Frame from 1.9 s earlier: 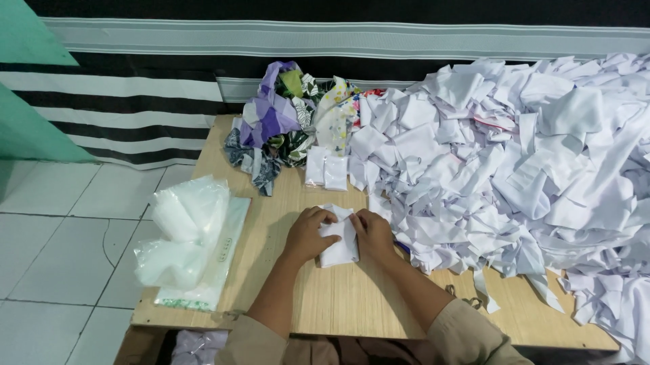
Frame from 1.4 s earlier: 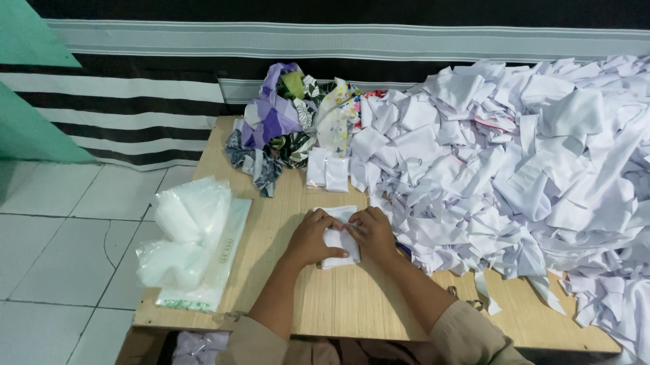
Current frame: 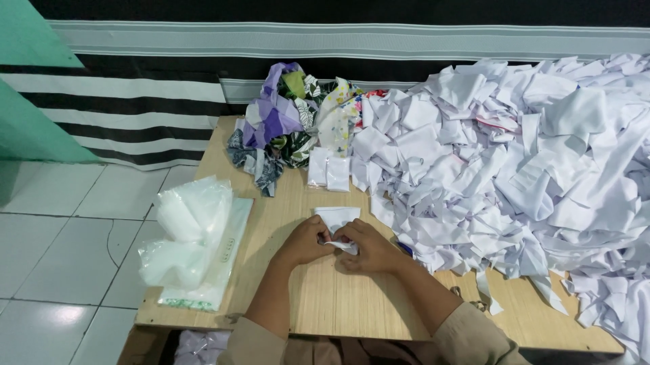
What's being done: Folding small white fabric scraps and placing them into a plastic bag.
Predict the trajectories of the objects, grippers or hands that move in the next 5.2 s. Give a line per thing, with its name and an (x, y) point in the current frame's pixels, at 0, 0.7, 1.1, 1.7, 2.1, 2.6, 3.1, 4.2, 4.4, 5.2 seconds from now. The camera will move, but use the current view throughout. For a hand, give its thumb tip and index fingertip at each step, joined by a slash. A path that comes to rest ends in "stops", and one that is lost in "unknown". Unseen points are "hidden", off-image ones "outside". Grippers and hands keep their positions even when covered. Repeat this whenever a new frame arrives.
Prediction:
small folded white fabric: (338, 227) (338, 225) (337, 225) (337, 226) (337, 226) (337, 225) (336, 223) (336, 213) stops
left hand: (333, 249)/(325, 245) (329, 249)/(327, 238) (324, 240)/(322, 236) (318, 233)/(317, 236) (319, 235)/(323, 225) (327, 248)/(326, 235) (327, 233)/(325, 227) (320, 211)/(315, 214) (320, 208)/(316, 212) (331, 212)/(317, 210)
right hand: (340, 262)/(336, 238) (347, 236)/(344, 231) (349, 238)/(345, 226) (349, 228)/(344, 220) (349, 228)/(348, 218) (350, 227)/(350, 226) (350, 227)/(345, 225) (350, 204)/(353, 207) (348, 205)/(353, 207) (343, 207)/(351, 206)

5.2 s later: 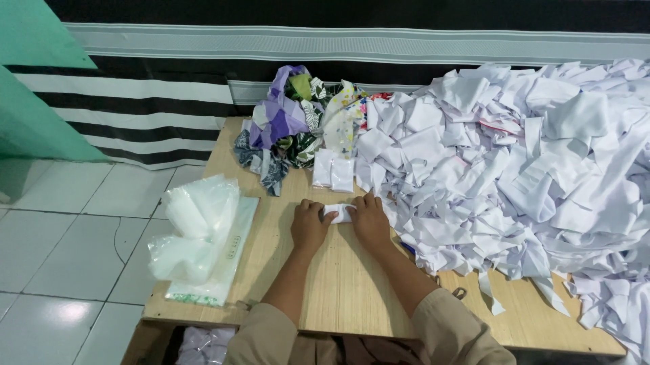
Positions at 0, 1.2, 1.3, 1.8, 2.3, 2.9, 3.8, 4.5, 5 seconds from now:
small folded white fabric: (339, 213) (383, 188) (382, 186) (384, 187) (382, 188) (373, 199) (359, 204) (353, 217) (354, 230)
clear plastic bag with folded fabric: (334, 164) (334, 166) (330, 169) (312, 184) (313, 187) (312, 189) (324, 199) (332, 210) (323, 216)
left hand: (336, 212)/(322, 210) (356, 196)/(350, 185) (346, 195)/(342, 191) (314, 194)/(318, 185) (360, 208)/(351, 205) (346, 201)/(344, 204) (371, 211)/(368, 214) (332, 192)/(328, 186) (353, 204)/(346, 192)
right hand: (347, 207)/(356, 207) (385, 189)/(389, 178) (385, 188)/(390, 176) (385, 189)/(389, 178) (384, 189)/(388, 178) (377, 199)/(378, 190) (379, 206)/(373, 201) (370, 211)/(365, 207) (363, 230)/(362, 222)

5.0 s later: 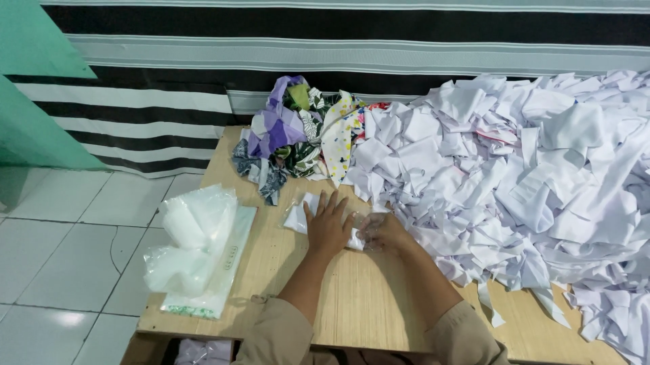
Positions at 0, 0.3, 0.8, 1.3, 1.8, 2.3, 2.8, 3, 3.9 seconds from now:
small folded white fabric: (354, 238) (357, 240) (356, 238) (355, 155) (347, 136) (347, 144) (347, 151) stops
clear plastic bag with folded fabric: (323, 224) (324, 224) (330, 222) (342, 176) (341, 147) (335, 144) (336, 171) stops
left hand: (353, 213)/(346, 200) (359, 219)/(350, 203) (353, 221)/(356, 213) (338, 152)/(327, 155) (327, 132)/(312, 123) (337, 142)/(333, 124) (371, 136)/(375, 132) (427, 158)/(432, 152) (428, 159)/(414, 148)
right hand: (363, 238)/(362, 230) (375, 230)/(373, 226) (376, 221)/(379, 218) (372, 154)/(375, 144) (355, 125)/(353, 129) (337, 129)/(334, 114) (381, 145)/(375, 126) (439, 152)/(433, 138) (463, 176)/(471, 170)

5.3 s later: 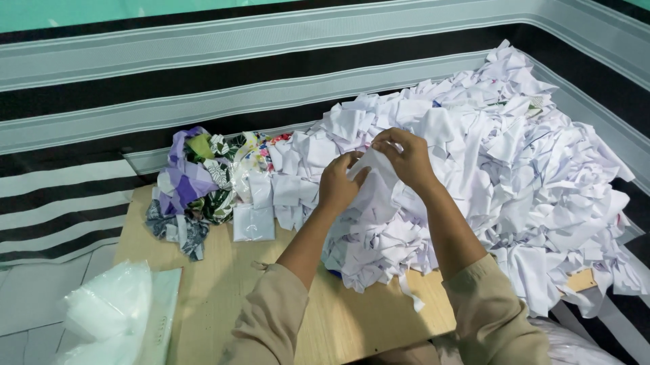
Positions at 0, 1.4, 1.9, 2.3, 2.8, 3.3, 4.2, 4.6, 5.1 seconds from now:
wide white fabric scrap: (373, 190) (249, 298) (246, 293) (248, 292) (250, 311) stops
long white fabric strip: hidden hidden hidden hidden (355, 222) (405, 232) (318, 212) (285, 259) (292, 267)
left hand: (367, 170)/(361, 157) (187, 293)/(188, 291) (218, 288)/(214, 274) (264, 298)/(255, 278) (338, 233)/(342, 220) (391, 215)/(401, 197) (267, 197)/(257, 190) (221, 262)/(211, 259) (212, 280)/(203, 276)
right hand: (375, 146)/(373, 143) (290, 260)/(290, 257) (270, 272)/(261, 259) (280, 274)/(273, 260) (367, 232)/(378, 225) (402, 199)/(402, 200) (380, 210)/(379, 206) (345, 230)/(345, 228) (354, 242)/(357, 229)

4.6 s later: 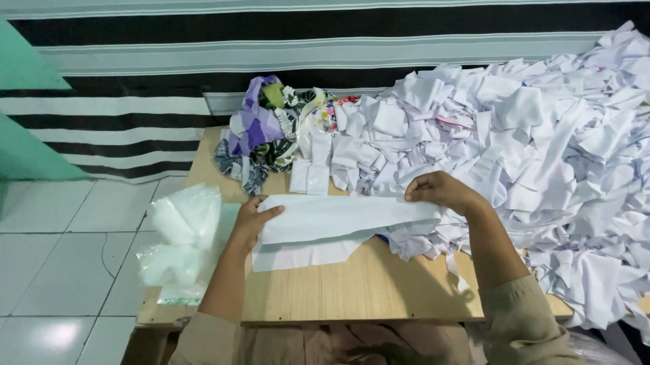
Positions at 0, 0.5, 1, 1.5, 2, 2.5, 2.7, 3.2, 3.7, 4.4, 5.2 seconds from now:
long white fabric strip: (343, 216) (347, 225) (349, 226) (344, 224) (342, 223) (320, 228) (307, 236) (311, 229) (299, 228) (301, 230) (302, 233)
left hand: (283, 207)/(274, 203) (270, 222)/(263, 217) (271, 223)/(267, 221) (271, 239)/(263, 216) (260, 231)/(259, 214) (284, 214)/(286, 212) (284, 208)/(285, 212) (275, 223)/(267, 207) (243, 216)/(240, 212) (260, 231)/(252, 230) (272, 260)/(265, 236)
right hand: (410, 198)/(410, 197) (417, 212)/(420, 201) (438, 189)/(438, 193) (424, 192)/(425, 190) (409, 196)/(410, 192) (314, 212)/(317, 205) (290, 212)/(291, 202) (353, 215)/(357, 210) (346, 219)/(347, 209) (347, 224)/(351, 213) (352, 234)/(363, 224)

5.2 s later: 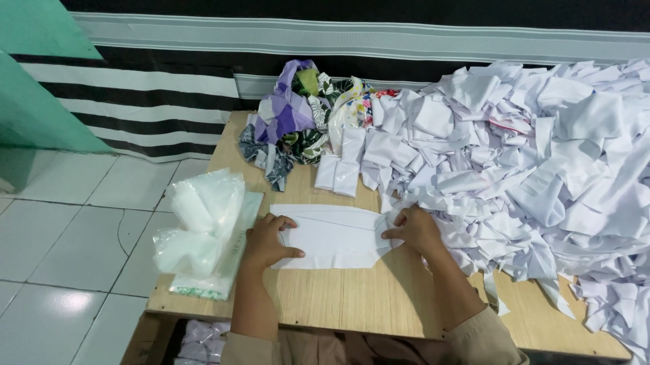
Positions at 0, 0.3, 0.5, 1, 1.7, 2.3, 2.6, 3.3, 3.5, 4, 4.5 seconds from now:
wide white fabric scrap: (327, 260) (327, 260) (327, 260) (319, 253) (317, 256) (315, 256) (312, 256) (309, 250) (309, 249) (334, 251) (339, 254)
long white fabric strip: (333, 230) (334, 232) (340, 230) (338, 228) (339, 230) (332, 232) (319, 226) (313, 227) (313, 227) (335, 228) (340, 230)
left hand: (300, 254)/(294, 229) (300, 231)/(295, 221) (330, 224)/(328, 217) (338, 208)/(336, 210) (340, 215)/(332, 207) (318, 225)/(319, 220) (310, 223)/(310, 217) (291, 221)/(282, 221) (295, 216)/(286, 217) (330, 218)/(323, 216) (341, 230)/(335, 215)
right hand: (386, 236)/(397, 227) (383, 237)/(392, 231) (380, 233)/(385, 225) (343, 225)/(348, 211) (354, 223)/(340, 202) (343, 224)/(332, 213) (321, 246)/(317, 222) (313, 261)/(313, 224) (316, 255)/(317, 224) (343, 216)/(341, 217) (345, 211)/(347, 217)

